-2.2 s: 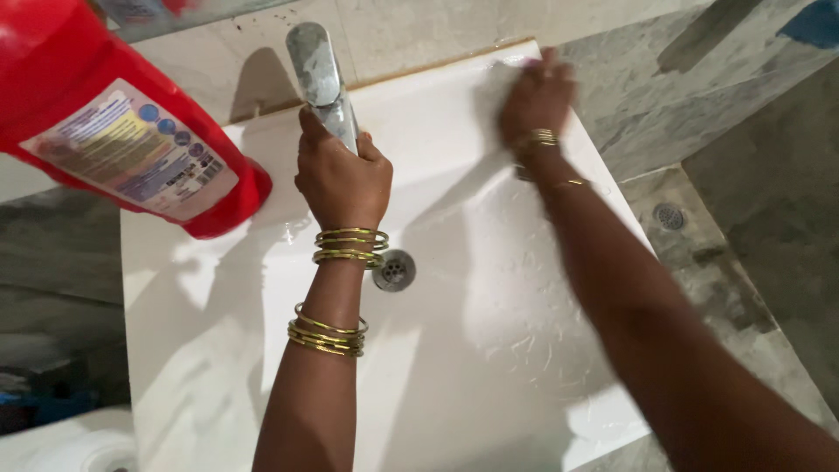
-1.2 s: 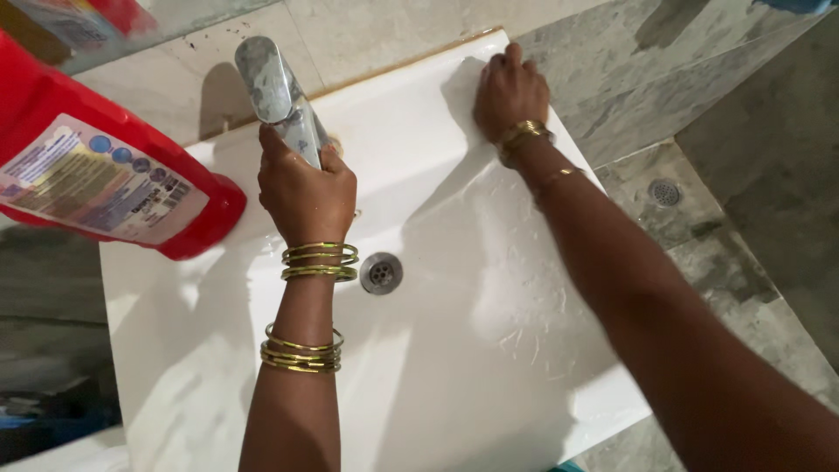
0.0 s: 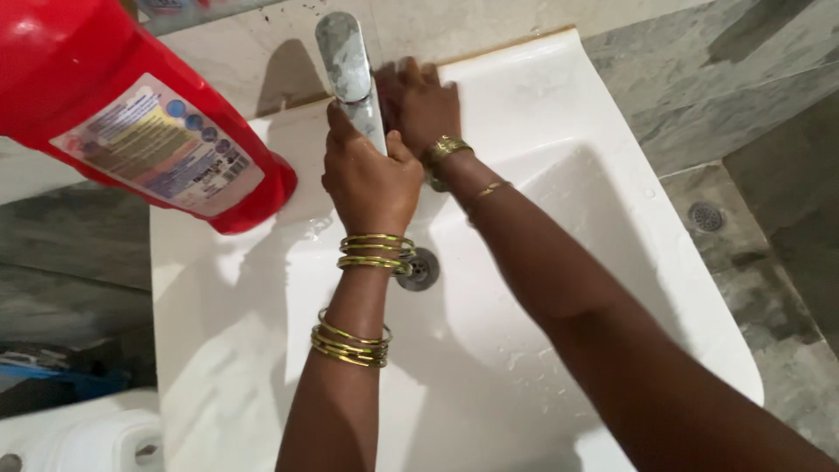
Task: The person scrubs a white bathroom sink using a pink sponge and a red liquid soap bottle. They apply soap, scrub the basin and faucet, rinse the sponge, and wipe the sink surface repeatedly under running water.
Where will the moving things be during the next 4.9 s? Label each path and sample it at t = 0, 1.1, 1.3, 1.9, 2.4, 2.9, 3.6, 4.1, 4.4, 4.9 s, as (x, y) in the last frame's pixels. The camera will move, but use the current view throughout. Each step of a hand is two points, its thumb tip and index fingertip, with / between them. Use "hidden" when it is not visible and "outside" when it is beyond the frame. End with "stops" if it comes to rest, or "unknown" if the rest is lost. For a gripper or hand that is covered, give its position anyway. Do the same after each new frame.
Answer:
pink sponge: (388, 94) (440, 162) (423, 239) (424, 296) stops
chrome faucet lever: (342, 55) (342, 55) (342, 55) (327, 108) (358, 70) (360, 66) stops
left hand: (391, 136)/(334, 103) (412, 125)/(342, 102) (335, 159)/(362, 152) (396, 207)/(404, 193) (423, 193)/(431, 183) (393, 197)/(399, 194) (370, 203)/(400, 195) (423, 181)/(432, 174) (397, 190)/(415, 181) (340, 209)/(341, 200)
right hand: (408, 101)/(400, 78) (448, 172)/(446, 149) (423, 248)/(420, 219) (329, 124)/(349, 111) (371, 87)/(382, 85) (405, 215)/(398, 210) (417, 180)/(402, 169) (397, 123)/(381, 91) (487, 88)/(471, 67) (373, 209)/(361, 215)

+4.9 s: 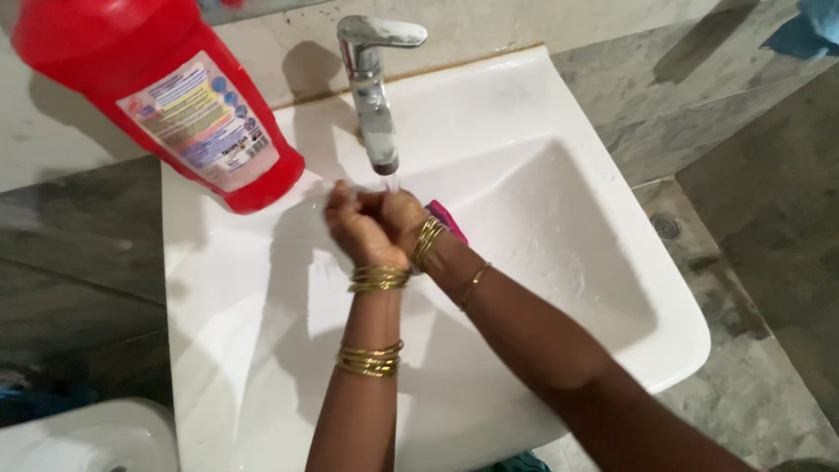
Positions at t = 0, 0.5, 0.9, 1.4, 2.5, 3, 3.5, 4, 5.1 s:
red liquid soap bottle: (164, 94) (164, 94) (164, 94) (164, 94) (164, 94) (164, 94) (164, 94) (164, 94) (220, 140)
left hand: (348, 186)/(348, 181) (418, 166)/(429, 166) (418, 161)/(428, 164) (372, 171)/(382, 162) (394, 160)/(397, 161) (355, 184)/(374, 177) (386, 155)/(411, 144) (373, 173)/(392, 162) (293, 170)/(221, 155)
right hand: (375, 192)/(365, 197) (396, 115)/(388, 87) (485, 90)/(498, 56) (414, 151)/(407, 153) (545, 140)/(600, 118) (393, 186)/(376, 184) (525, 96)/(515, 83) (536, 194)/(595, 159) (361, 148)/(348, 149)

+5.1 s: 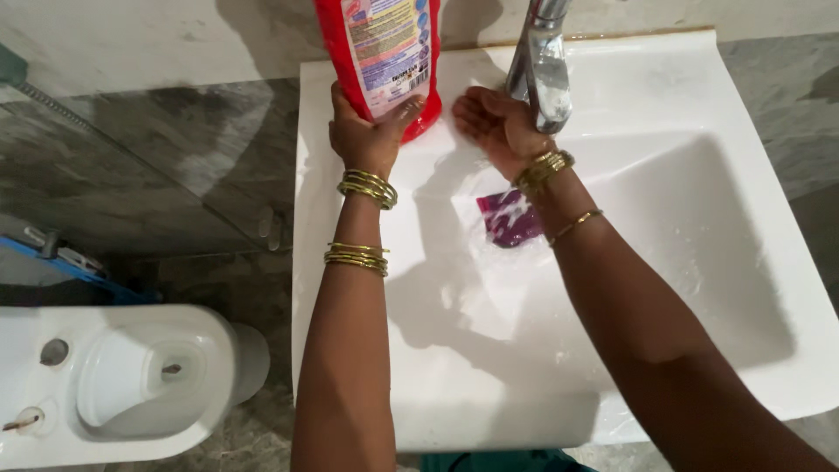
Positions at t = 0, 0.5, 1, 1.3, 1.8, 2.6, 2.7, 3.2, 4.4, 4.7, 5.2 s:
red liquid soap bottle: (383, 46) (338, 61) (459, 124) (696, 93) (687, 5) (655, 34) stops
left hand: (424, 98)/(355, 72) (397, 123)/(345, 108) (481, 223)/(438, 168) (606, 222)/(585, 161) (544, 150)/(552, 145) (535, 137)/(544, 133) (517, 140)/(522, 129) (412, 145)/(408, 135) (382, 137)/(383, 131) (269, 118)/(269, 113) (402, 159)/(399, 122)
right hand: (490, 90)/(474, 91) (437, 165)/(431, 131) (544, 204)/(509, 164) (687, 162)/(682, 137) (699, 21)/outside (541, 141)/(541, 140) (512, 138)/(507, 134) (437, 40)/(457, 35) (430, 77)/(468, 45) (291, 158)/(292, 133) (540, 153)/(529, 149)

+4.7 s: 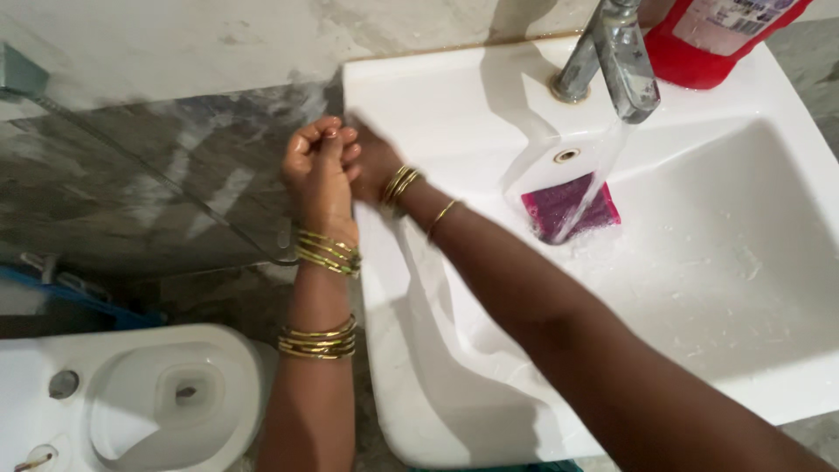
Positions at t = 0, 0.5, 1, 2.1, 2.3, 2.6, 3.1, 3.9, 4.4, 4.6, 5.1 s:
left hand: (340, 128)/(340, 123) (467, 170)/(463, 131) (485, 136)/(483, 66) (420, 157)/(358, 126) (430, 174)/(426, 111) (429, 184)/(379, 123) (437, 259)/(375, 200) (425, 213)/(406, 157) (427, 211)/(411, 157) (428, 213)/(415, 157) (421, 210)/(411, 156)
right hand: (342, 169)/(341, 142) (601, 162)/(593, 159) (502, 92)/(482, 111) (622, 132)/(600, 124) (461, 132)/(437, 144) (561, 128)/(553, 133) (474, 165)/(460, 177) (662, 4)/(658, 6) (661, 18)/(660, 21) (693, 7)/(686, 17) outside/(674, 19)

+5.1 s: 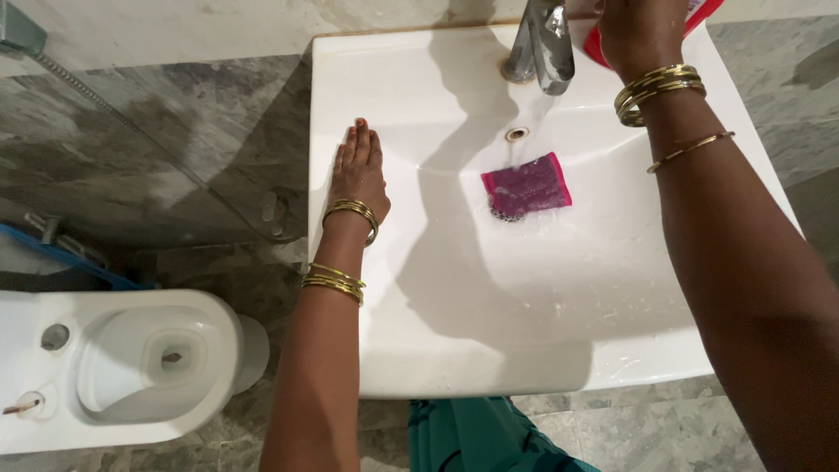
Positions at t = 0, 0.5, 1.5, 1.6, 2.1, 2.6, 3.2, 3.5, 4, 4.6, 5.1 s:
left hand: (379, 182)/(370, 130) (378, 183)/(369, 132) (383, 269)/(315, 218) (383, 283)/(307, 231) (355, 238)/(346, 181) (425, 346)/(347, 289) (504, 312)/(428, 264) (519, 319)/(449, 270) (420, 282)/(385, 224) (445, 280)/(428, 225) (480, 253)/(451, 202)
right hand: outside/(605, 5) outside/(625, 2) (524, 105)/(517, 105) (562, 115)/(546, 104) (354, 192)/(335, 226) (551, 92)/(538, 92) (446, 162)/(436, 187) (565, 104)/(537, 102) (438, 124)/(419, 138) (492, 97)/(485, 97) (524, 116)/(513, 117)

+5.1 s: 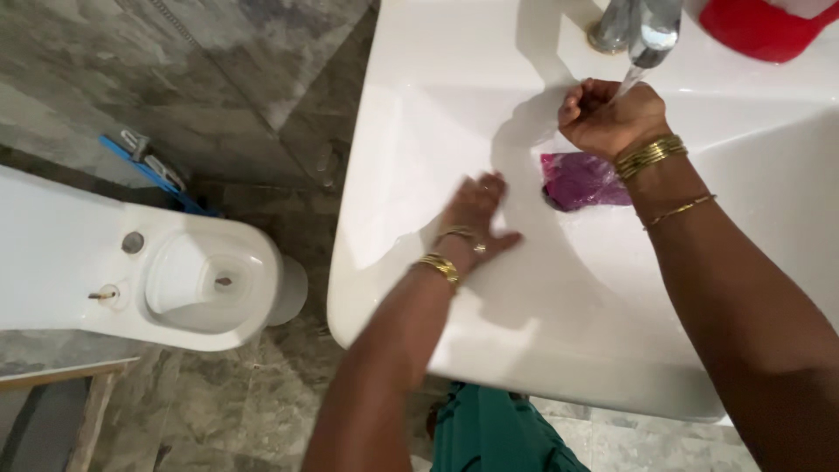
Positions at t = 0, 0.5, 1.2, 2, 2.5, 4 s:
left hand: (521, 232)/(500, 171) (487, 285)/(463, 241) (546, 288)/(527, 256) (495, 297)/(463, 267) (572, 314)/(532, 271) (566, 198)/(570, 197)
right hand: (605, 81)/(591, 80) (470, 182)/(455, 202) (490, 190)/(473, 208) (598, 309)/(594, 283) (576, 73)/(578, 76) (595, 71)/(593, 85)

